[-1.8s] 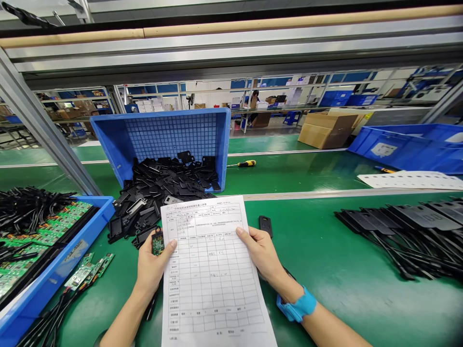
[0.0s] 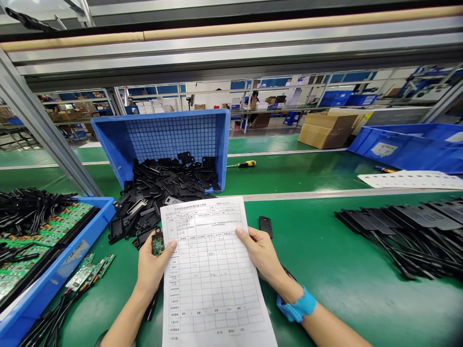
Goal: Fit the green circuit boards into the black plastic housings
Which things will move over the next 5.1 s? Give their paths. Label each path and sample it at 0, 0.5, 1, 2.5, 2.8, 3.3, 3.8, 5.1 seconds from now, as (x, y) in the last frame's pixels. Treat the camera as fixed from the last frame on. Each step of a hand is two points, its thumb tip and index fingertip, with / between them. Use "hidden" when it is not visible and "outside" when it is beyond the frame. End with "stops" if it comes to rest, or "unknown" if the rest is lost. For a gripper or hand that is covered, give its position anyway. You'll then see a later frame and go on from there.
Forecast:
white printed paper form: (213, 275) (212, 275) (199, 264) (187, 251) (189, 247) (263, 177) (263, 185) (259, 190)
green circuit board with cables: (158, 245) (157, 246) (144, 243) (131, 244) (132, 242) (145, 242) (147, 240) (178, 241)
black plastic housing base: (158, 237) (157, 238) (143, 236) (130, 237) (130, 236) (143, 236) (145, 235) (178, 235)
left hand: (175, 240)/(169, 232) (174, 240)/(169, 232) (161, 236)/(154, 229) (147, 233)/(139, 228) (146, 232)/(141, 227) (157, 233)/(154, 226) (160, 232)/(155, 225) (185, 246)/(180, 234)
right hand: (237, 229)/(228, 232) (237, 229)/(227, 229) (225, 239)/(215, 240) (223, 245)/(218, 244) (224, 242)/(220, 241) (283, 196)/(284, 197) (288, 186)/(284, 188) (216, 204)/(208, 193)

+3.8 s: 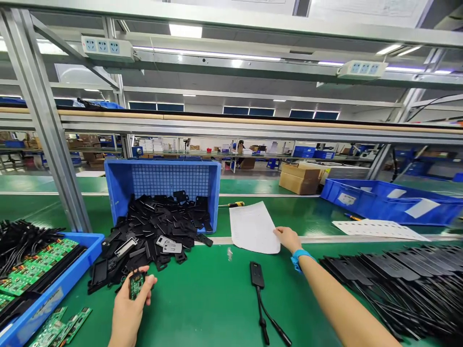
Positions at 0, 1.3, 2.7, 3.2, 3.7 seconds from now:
green circuit board with cables: (137, 284) (168, 289) hidden hidden hidden
black plastic housing base: (136, 279) (169, 282) hidden hidden (188, 303)
black plastic housing cover: hidden (201, 236) hidden hidden (189, 298)
left hand: (154, 275)/(147, 267) (177, 294)/(171, 281) unknown
right hand: (276, 230)/(272, 232) (209, 245)/(202, 233) unknown

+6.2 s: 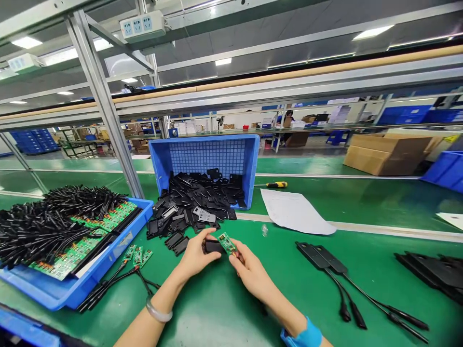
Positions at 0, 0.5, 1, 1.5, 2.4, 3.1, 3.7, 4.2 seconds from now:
green circuit board with cables: (226, 243) (215, 246) (213, 253) (212, 252) (219, 259) (222, 262) (222, 260) (220, 257)
black plastic housing base: (212, 247) (211, 245) (211, 251) (210, 249) (217, 257) (220, 261) (219, 259) (218, 256)
left hand: (219, 255)/(217, 231) (219, 252)/(218, 238) (216, 244)/(214, 242) (214, 243)/(211, 239) (228, 261)/(227, 263) (226, 267)/(230, 271) (227, 265)/(229, 268) (227, 261)/(227, 263)
right hand: (229, 253)/(226, 241) (230, 255)/(219, 245) (223, 262)/(219, 254) (220, 262)/(225, 276) (227, 254)/(222, 256) (226, 255)/(224, 262) (227, 255)/(225, 258) (229, 251)/(228, 256)

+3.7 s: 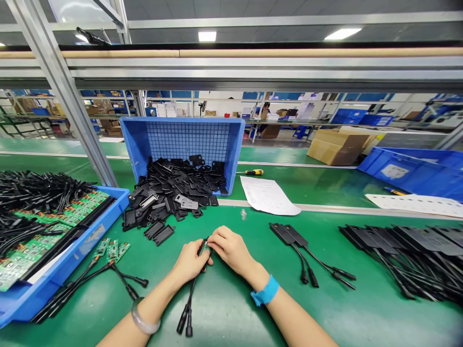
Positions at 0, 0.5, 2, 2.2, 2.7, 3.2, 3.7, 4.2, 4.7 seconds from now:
black plastic housing base: (203, 247) (201, 244) (204, 241) (206, 241) (210, 243) (209, 238) (266, 229) (270, 233) (270, 233)
black plastic housing cover: hidden hidden (208, 239) (207, 239) (211, 242) (210, 236) (266, 227) (270, 232) (270, 232)
green circuit board with cables: (113, 250) (113, 250) (113, 250) (113, 250) (113, 250) (113, 250) (113, 250) (108, 255) (202, 245)
black plastic housing base: hidden hidden hidden hidden hidden (163, 235) (163, 235) (163, 235) (182, 230)
left hand: (209, 251)/(211, 253) (209, 247)/(209, 249) (217, 261)/(213, 238) (218, 257)/(215, 239) (219, 255)/(218, 237) (222, 258)/(211, 228) (211, 255)/(210, 228) (114, 270)/(111, 255) (180, 235)/(180, 228)
right hand: (210, 241)/(208, 244) (212, 238)/(211, 242) (213, 232)/(213, 227) (212, 236)/(213, 230) (216, 229)/(212, 234) (207, 240)/(209, 227) (268, 231)/(261, 220) (223, 246)/(216, 238) (207, 247)/(202, 250)

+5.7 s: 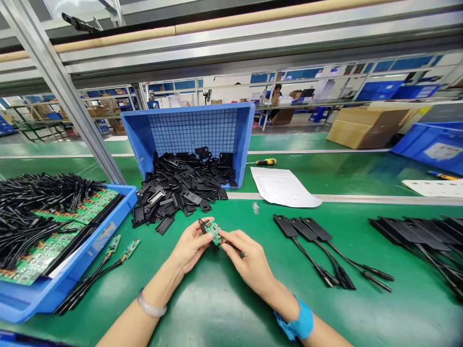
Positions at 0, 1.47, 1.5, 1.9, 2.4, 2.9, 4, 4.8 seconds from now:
green circuit board with cables: (213, 231) (209, 236) (209, 236) (210, 234) (218, 243) (219, 245) (211, 234) hidden
black plastic housing base: (207, 228) (208, 235) (208, 235) (208, 233) (216, 243) (217, 245) (212, 232) (223, 242)
black plastic housing cover: hidden hidden hidden hidden hidden hidden (220, 195) (225, 242)
left hand: (214, 233)/(213, 219) (211, 229)/(208, 227) (211, 229)/(208, 227) (213, 228)/(210, 226) (228, 246)/(228, 248) (226, 250)/(228, 254) (223, 242)/(220, 231) (237, 266)/(234, 240)
right hand: (226, 244)/(215, 232) (220, 240)/(225, 252) (220, 240)/(225, 252) (220, 239)/(226, 251) (226, 239)/(221, 241) (225, 239)/(224, 245) (223, 197)/(221, 197) (230, 231)/(231, 231)

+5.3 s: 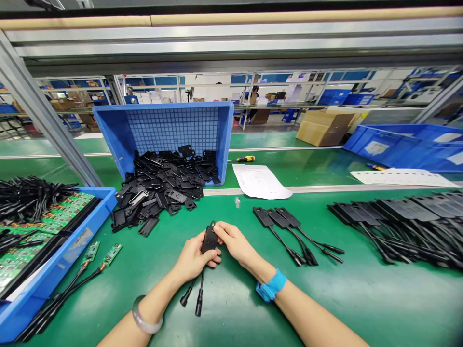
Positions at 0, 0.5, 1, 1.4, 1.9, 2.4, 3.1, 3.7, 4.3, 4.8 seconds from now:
black plastic housing base: (209, 241) (242, 216) (255, 221) stops
black plastic housing cover: (210, 239) (242, 214) (255, 220) stops
green circuit board with cables: (91, 252) (91, 252) (91, 252) (86, 259) (89, 257) (195, 242) (205, 224) (197, 232) (194, 237) (193, 239)
black plastic housing base: hidden hidden (149, 228) (149, 228) (149, 228) (151, 226) (192, 228) (192, 231) (192, 236) (193, 238)
left hand: (222, 251)/(219, 236) (222, 259)/(209, 223) (197, 236)/(197, 219) (84, 279)/(95, 264) (73, 275)/(77, 262) (151, 243)/(153, 229) (193, 220)/(198, 227) (200, 235)/(196, 218) (197, 230)/(195, 225) (196, 230)/(191, 227)
right hand: (213, 225)/(215, 237) (245, 220)/(246, 217) (218, 243)/(214, 242) (216, 243)/(214, 243) (217, 244)/(214, 243) (205, 247)/(193, 245) (214, 232)/(212, 230) (207, 240)/(211, 241) (203, 244)/(207, 243) (200, 247)/(207, 258)

